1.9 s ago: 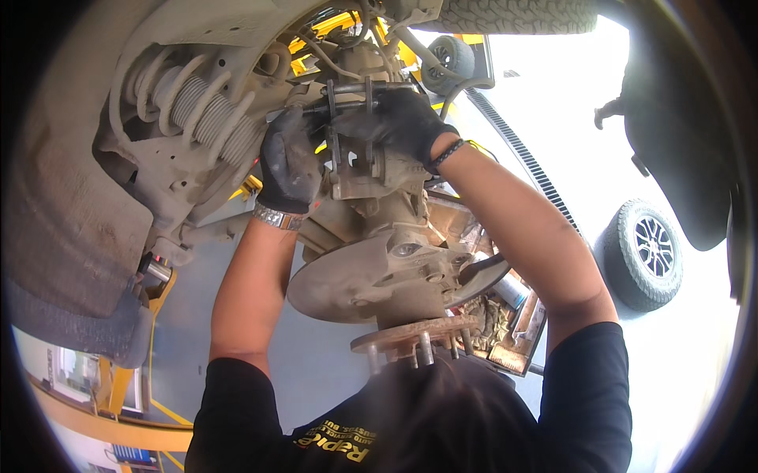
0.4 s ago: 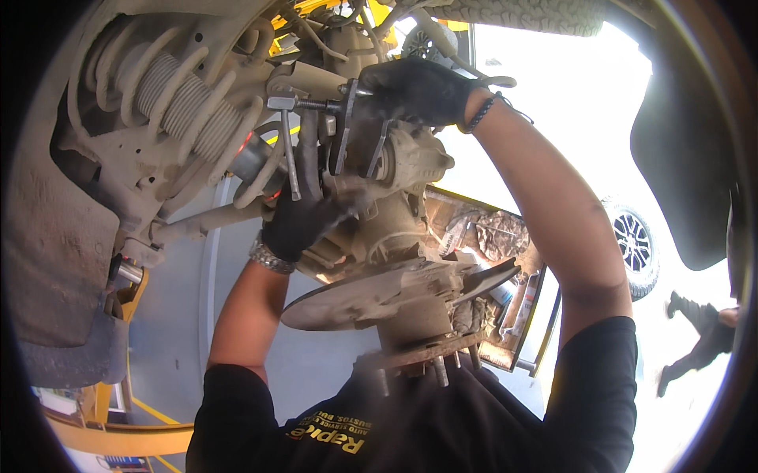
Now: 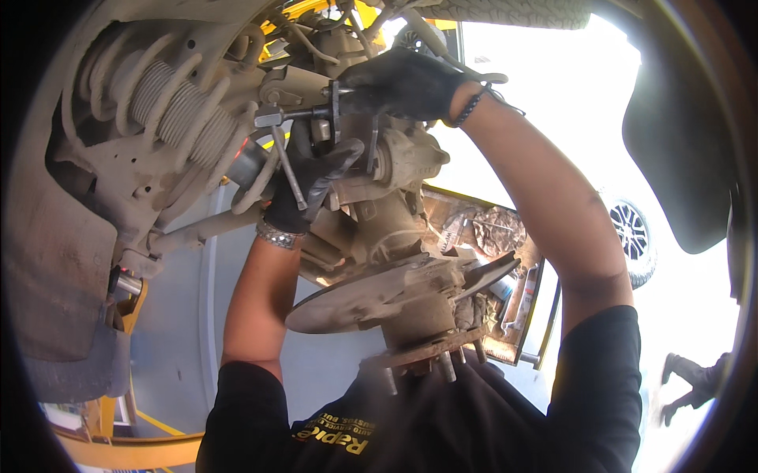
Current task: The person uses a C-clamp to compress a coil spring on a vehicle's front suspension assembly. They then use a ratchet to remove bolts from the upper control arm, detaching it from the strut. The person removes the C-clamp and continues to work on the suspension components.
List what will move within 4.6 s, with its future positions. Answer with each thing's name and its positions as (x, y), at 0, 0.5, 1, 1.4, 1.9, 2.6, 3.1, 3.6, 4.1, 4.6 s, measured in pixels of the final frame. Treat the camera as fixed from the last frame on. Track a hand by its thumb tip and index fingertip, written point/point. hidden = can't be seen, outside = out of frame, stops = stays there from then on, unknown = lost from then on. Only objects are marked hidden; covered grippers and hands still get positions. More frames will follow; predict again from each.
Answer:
metal screw clamp tool with T-handle: (332, 115) (330, 128) (331, 135) (330, 132) (316, 130) (294, 154) (300, 170) (307, 172) (283, 185) (281, 176)
dusty gray brake caliper: (397, 156) (394, 153) (398, 157) (392, 157) (386, 154) (380, 155) (388, 175) (401, 180) (354, 199) (351, 197)
left hand: (345, 141)/(331, 114) (354, 137)/(335, 106) (363, 152)/(341, 117) (349, 148)/(321, 113) (332, 160)/(306, 124) (308, 179)/(308, 150) (292, 195)/(317, 160) (320, 192)/(321, 153) (298, 188)/(293, 153) (299, 189)/(291, 154)
right hand: (356, 102)/(340, 84) (291, 121)/(268, 98) (275, 115)/(272, 106) (412, 135)/(420, 80) (408, 159)/(389, 141) (395, 174)/(412, 141) (425, 199)/(422, 131) (441, 213)/(434, 141) (477, 199)/(466, 168) (421, 168)/(400, 161)

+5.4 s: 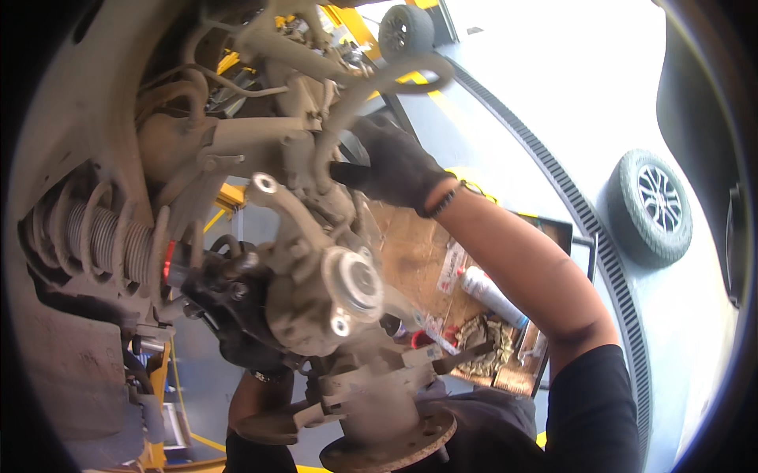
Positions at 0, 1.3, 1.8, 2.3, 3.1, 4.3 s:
metal screw clamp tool with T-handle: (225, 296) (251, 267) hidden hidden (307, 217) (240, 326)
dusty gray brake caliper: (314, 296) (289, 294) hidden hidden (359, 241) (332, 294)
left hand: (261, 286)/(259, 243) (268, 292)/(258, 236) (461, 303)/(464, 262) (451, 316)/(459, 287) (313, 254)/(304, 229) (261, 354)/(223, 298)
right hand: (334, 168)/(341, 122) (308, 299)/(215, 214) (310, 203)/(308, 174) (293, 185)/(293, 144) (340, 289)/(314, 190) (330, 291)/(321, 217)

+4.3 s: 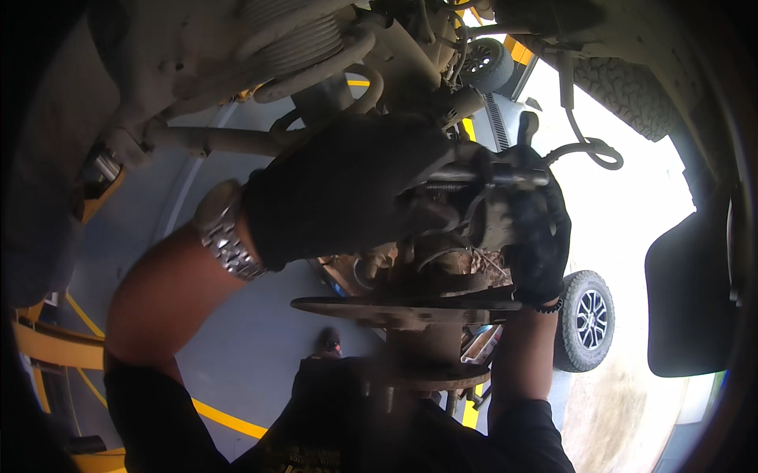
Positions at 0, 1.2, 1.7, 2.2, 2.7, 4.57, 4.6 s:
metal screw clamp tool with T-handle: (444, 183) (416, 187) (426, 183) (424, 190) (426, 183) (579, 221) (595, 254)
dusty gray brake caliper: (491, 210) (488, 216) (497, 209) (499, 214) (497, 207) (585, 276) (594, 291)
left hand: (444, 224)/(449, 149) (328, 183)/(352, 138) (355, 196)/(386, 169) (364, 202)/(374, 148) (358, 190)/(376, 149) (555, 273)/(544, 58) (573, 330)/(567, 87)
right hand: (516, 206)/(521, 158) (513, 206)/(531, 160) (528, 202)/(526, 170) (529, 193)/(521, 155) (523, 202)/(512, 169) (622, 202)/(594, 166) (625, 216)/(603, 181)

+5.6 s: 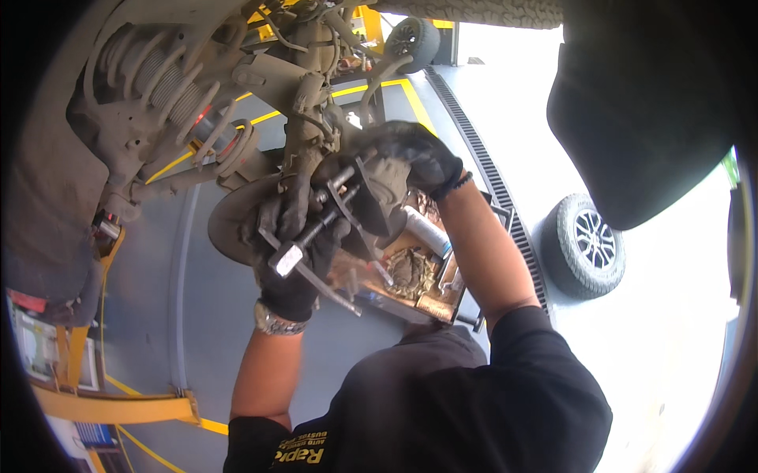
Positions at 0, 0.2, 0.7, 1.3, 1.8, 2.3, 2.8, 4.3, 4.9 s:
metal screw clamp tool with T-handle: (332, 215) (346, 219) (337, 240) (347, 252) (349, 230) (352, 232) (356, 241) (337, 240) (338, 251)
dusty gray brake caliper: (379, 192) (384, 194) (370, 208) (374, 212) (368, 208) (364, 206) stops
left hand: (347, 221)/(306, 184) (340, 236)/(298, 199) (333, 312)/(284, 283) (337, 333)/(293, 300) (365, 288)/(356, 253) (302, 247)/(322, 192) (326, 266)/(335, 214) (334, 271)/(328, 190) (340, 270)/(327, 196)
right hand: (392, 147)/(369, 140) (402, 167)/(372, 148) (384, 169)/(356, 163) (383, 175)/(357, 166) (379, 176)/(355, 156) (373, 173)/(334, 161) (375, 170)/(341, 169) (364, 184)/(346, 174) (353, 258)/(361, 159)

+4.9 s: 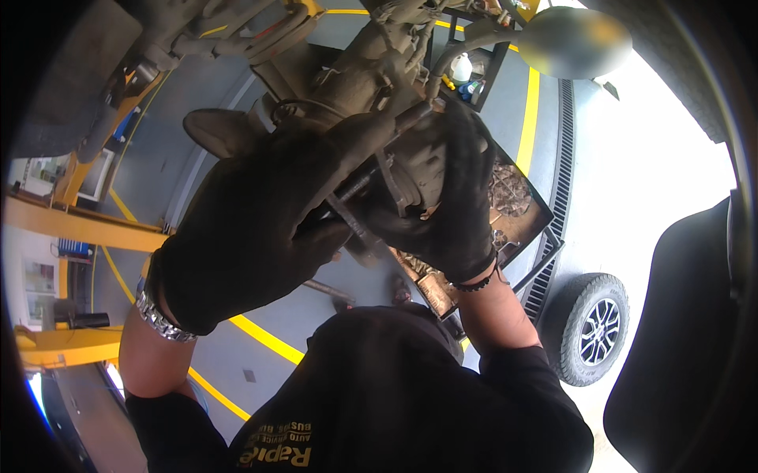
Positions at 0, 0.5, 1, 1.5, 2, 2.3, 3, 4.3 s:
metal screw clamp tool with T-handle: (349, 201) (344, 197) (336, 202) (336, 200) (390, 222) (390, 229) (403, 225) (400, 222)
dusty gray brake caliper: (415, 166) (410, 171) (402, 167) (398, 173) (392, 173) (392, 182) (397, 170) (394, 176)
left hand: (337, 227)/(372, 127) (324, 248)/(357, 142) (328, 257)/(338, 157) (263, 229)/(243, 160) (326, 308)/(349, 281) (368, 351)/(377, 337) (328, 290)/(303, 273) (400, 293)/(359, 248)
right hand: (371, 211)/(452, 103) (366, 217)/(418, 120) (373, 226)/(418, 117) (379, 204)/(420, 128) (404, 206)/(436, 136) (401, 213)/(425, 134) (418, 203)/(433, 131) (406, 212)/(425, 136)

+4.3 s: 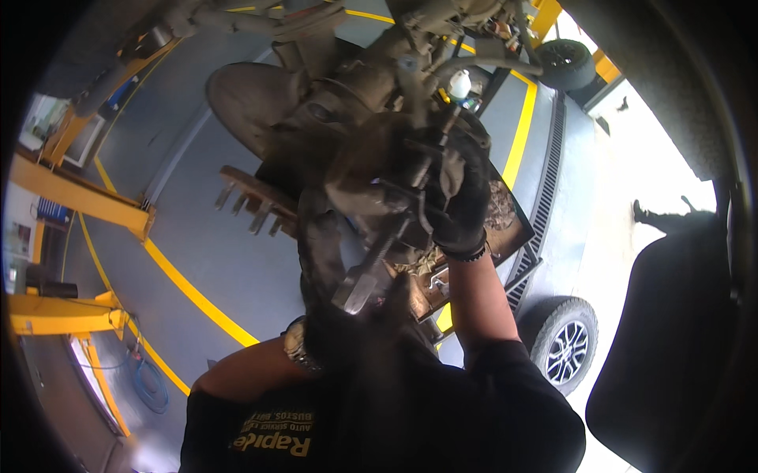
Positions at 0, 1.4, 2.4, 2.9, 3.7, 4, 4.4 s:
metal screw clamp tool with T-handle: (409, 207) (410, 208) (413, 208) (419, 213) (390, 219) (401, 222) (393, 227)
left hand: (401, 274)/(375, 220) (420, 316)/(373, 225) (382, 289)/(287, 183) (389, 275)/(386, 198) (373, 337)/(343, 256) (404, 324)/(362, 241) (377, 309)/(350, 264)
right hand: (411, 201)/(439, 134) (414, 197)/(443, 135) (429, 198)/(448, 130) (432, 195)/(450, 130) (394, 205)/(428, 141) (409, 202)/(437, 139) (407, 208)/(426, 141)

